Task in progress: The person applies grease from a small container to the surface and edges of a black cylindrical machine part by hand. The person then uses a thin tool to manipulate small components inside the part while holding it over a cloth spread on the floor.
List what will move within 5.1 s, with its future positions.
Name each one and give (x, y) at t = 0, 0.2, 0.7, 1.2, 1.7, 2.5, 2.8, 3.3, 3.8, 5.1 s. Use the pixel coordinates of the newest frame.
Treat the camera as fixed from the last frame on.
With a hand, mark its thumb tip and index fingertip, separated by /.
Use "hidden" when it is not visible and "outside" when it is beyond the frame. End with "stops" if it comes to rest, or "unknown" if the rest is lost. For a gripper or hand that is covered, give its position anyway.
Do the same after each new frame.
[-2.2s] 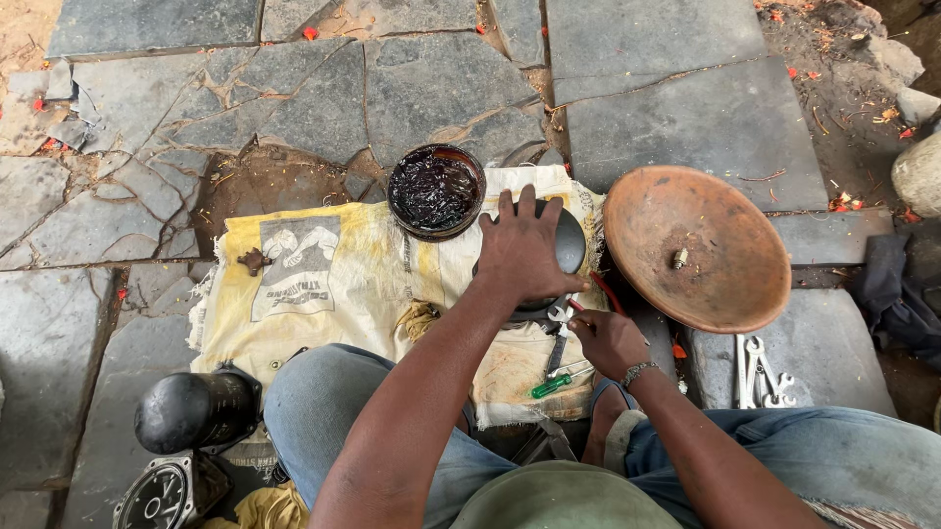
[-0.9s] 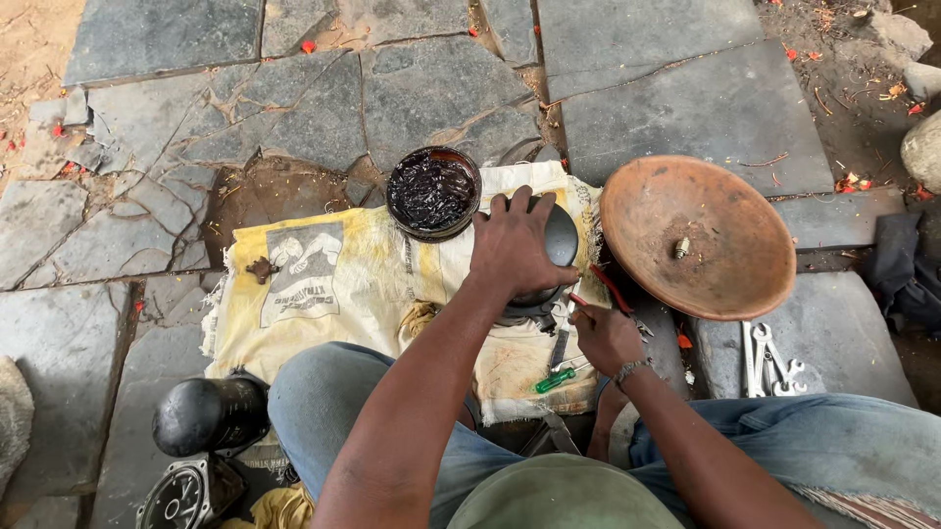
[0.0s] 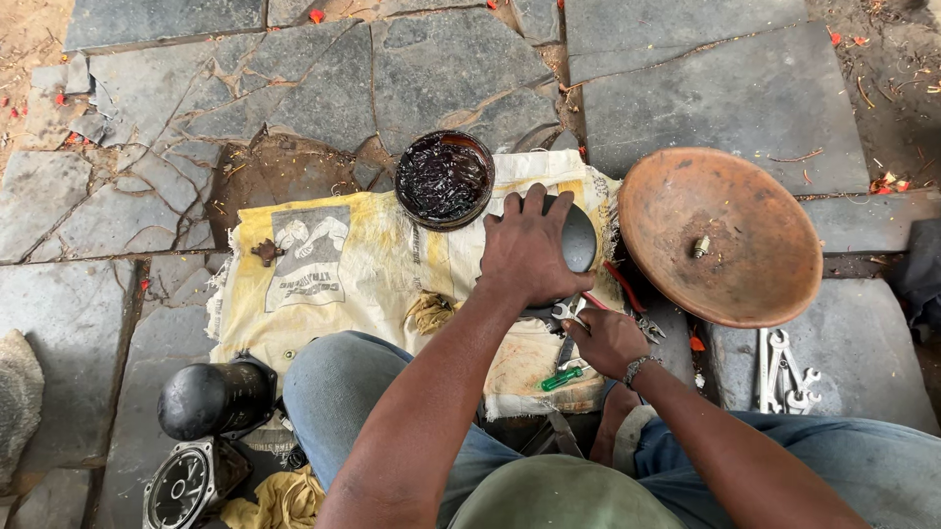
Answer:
silver open-end wrench: (588, 331) (586, 332) (579, 339) (574, 327) (538, 356) (634, 324) (584, 355) (634, 333) (593, 351) (631, 335)
black domed cylindrical machine part: (556, 250) (556, 248) (558, 257) (564, 253) (579, 271) (586, 265) stops
left hand: (587, 287)/(564, 193) (585, 288)/(562, 194) (592, 297)/(571, 204) (622, 286)/(544, 196) (588, 327)/(599, 219) (618, 308)/(610, 219) stops
right hand: (564, 324)/(586, 338) (562, 324)/(582, 337) (559, 334)/(571, 349) (564, 325)/(570, 330) (539, 354)/(533, 359) (622, 323)/(621, 327) (595, 346)/(593, 351) (626, 325)/(622, 329) (601, 337)/(598, 341) (621, 327)/(618, 328)

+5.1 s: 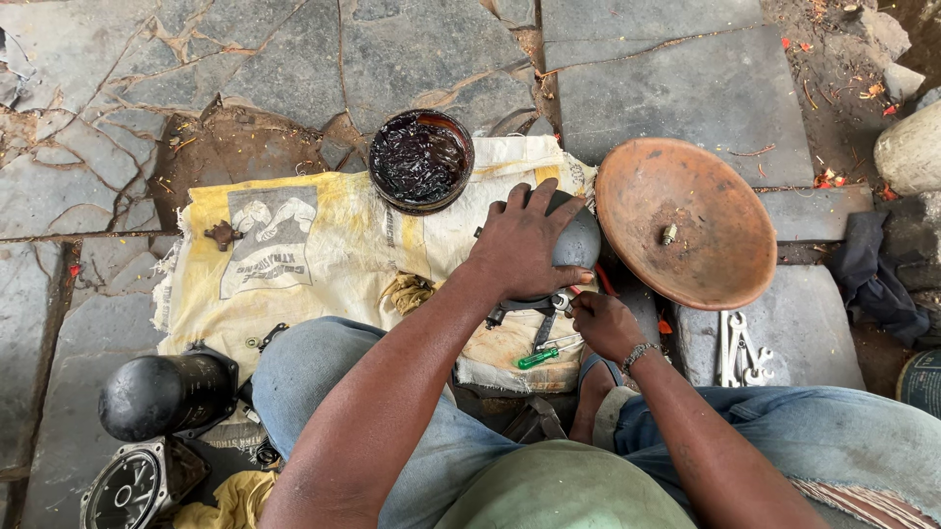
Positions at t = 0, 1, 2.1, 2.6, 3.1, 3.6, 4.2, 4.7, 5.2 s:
silver open-end wrench: (587, 317) (578, 323) (584, 323) (572, 329) (599, 306) (570, 336) (596, 307) (577, 330) (592, 304)
right hand: (577, 310)/(574, 312) (571, 314)/(567, 320) (577, 319)/(575, 319) (572, 314)/(569, 317) (583, 298)/(580, 292) (568, 321)/(566, 323) (581, 300)/(580, 293) (571, 320)/(572, 320) (579, 295)/(575, 291)

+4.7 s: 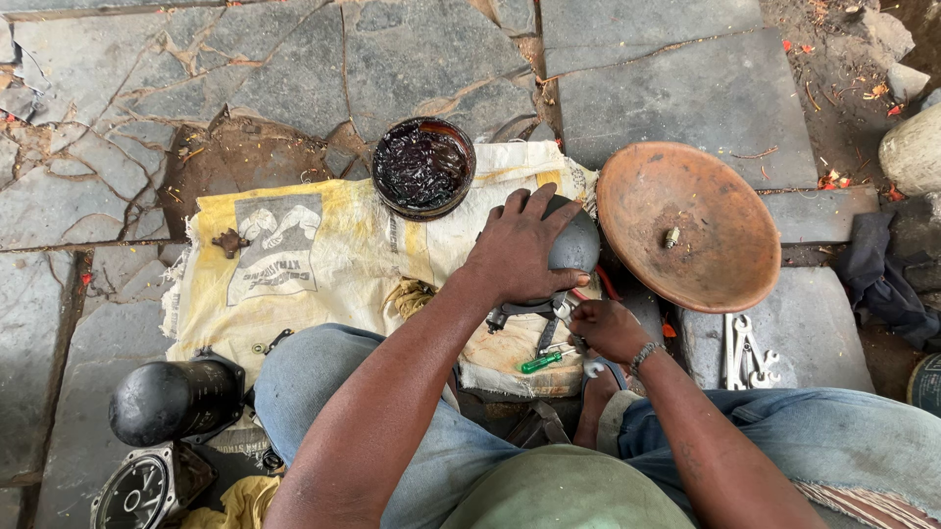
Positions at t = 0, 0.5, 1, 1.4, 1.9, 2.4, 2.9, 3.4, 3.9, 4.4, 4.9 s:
silver open-end wrench: (578, 336) (592, 311) (597, 316) (590, 309) (600, 311) (574, 340) (593, 309) (597, 314) (572, 339) (593, 305) (597, 310)
right hand: (572, 327)/(573, 327) (580, 302)/(576, 298) (588, 312)/(584, 309) (578, 305)/(582, 307) (585, 304)/(583, 298) (571, 326)/(572, 324) (577, 303)/(577, 299) (587, 307)/(581, 305) (571, 326)/(572, 324) (574, 299)/(585, 297) (584, 301)/(581, 297)

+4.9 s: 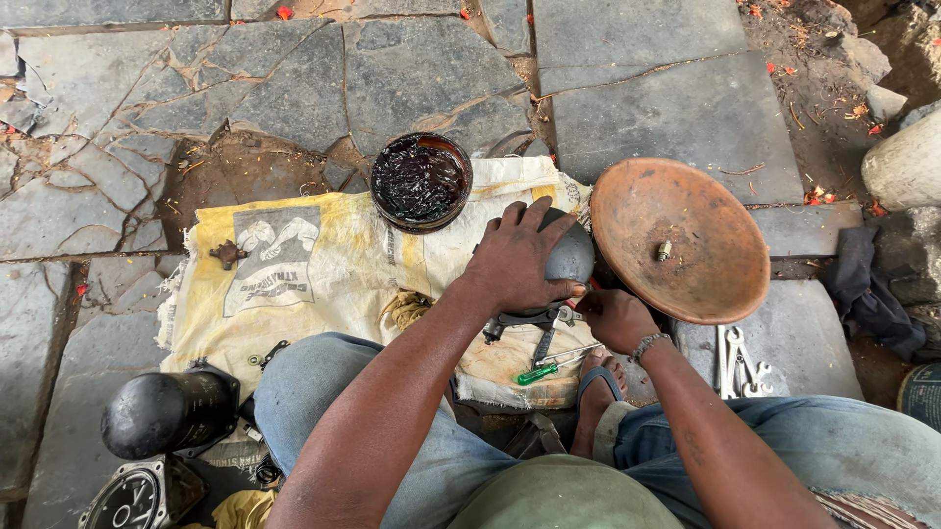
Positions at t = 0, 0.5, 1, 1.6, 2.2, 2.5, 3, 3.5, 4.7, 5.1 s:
silver open-end wrench: (597, 322) (571, 352) (591, 320) (586, 335) (572, 336) (579, 341) (574, 335) (583, 329) (549, 349) (580, 324)
left hand: (579, 295)/(568, 216) (577, 295)/(567, 216) (578, 296)/(569, 216) (570, 310)/(556, 220) (557, 309)/(548, 222) stops
right hand: (584, 313)/(581, 309) (569, 337)/(569, 335) (576, 314)/(572, 309) (576, 334)/(573, 328) (562, 330)/(560, 327) (568, 333)/(566, 330) (563, 330)/(561, 323) (574, 326)/(569, 320) (552, 341)/(551, 340) (571, 319)/(564, 315)

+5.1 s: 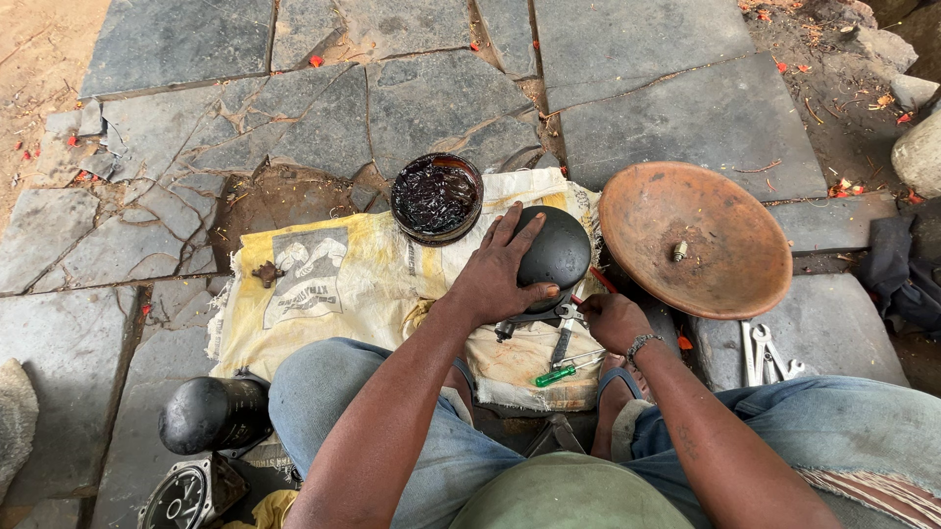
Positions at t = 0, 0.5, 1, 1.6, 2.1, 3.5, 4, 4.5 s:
silver open-end wrench: (597, 317) (595, 332) (592, 318) (596, 315) (595, 329) (586, 341) (590, 326) (588, 334)
right hand: (587, 312)/(581, 310) (586, 331)/(584, 328) (581, 313)/(575, 306) (586, 308)/(578, 304) (585, 324)/(582, 323) (575, 328)/(573, 328) stops

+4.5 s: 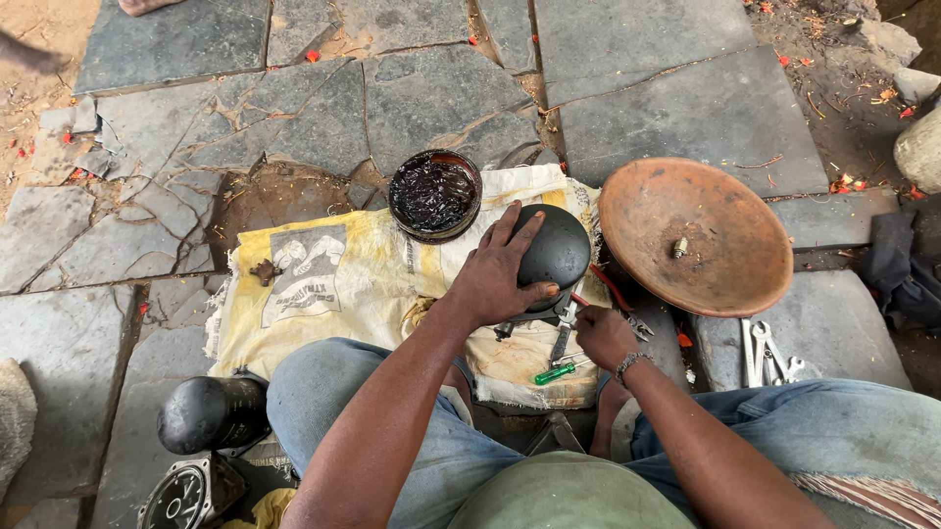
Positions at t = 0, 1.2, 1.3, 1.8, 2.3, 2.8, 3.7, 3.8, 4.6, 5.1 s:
left hand: (555, 297)/(540, 214) (556, 305)/(532, 211) (558, 307)/(534, 212) (559, 303)/(556, 201) (564, 299)/(561, 207) (568, 304)/(562, 209) (565, 300)/(560, 210) (565, 301)/(559, 209) (570, 310)/(556, 222) (571, 306)/(563, 210)
right hand: (580, 319)/(575, 320) (573, 327)/(571, 334) (576, 327)/(574, 339) (575, 320)/(574, 318) (564, 331)/(573, 334) (581, 325)/(585, 333) (561, 325)/(569, 321) stops

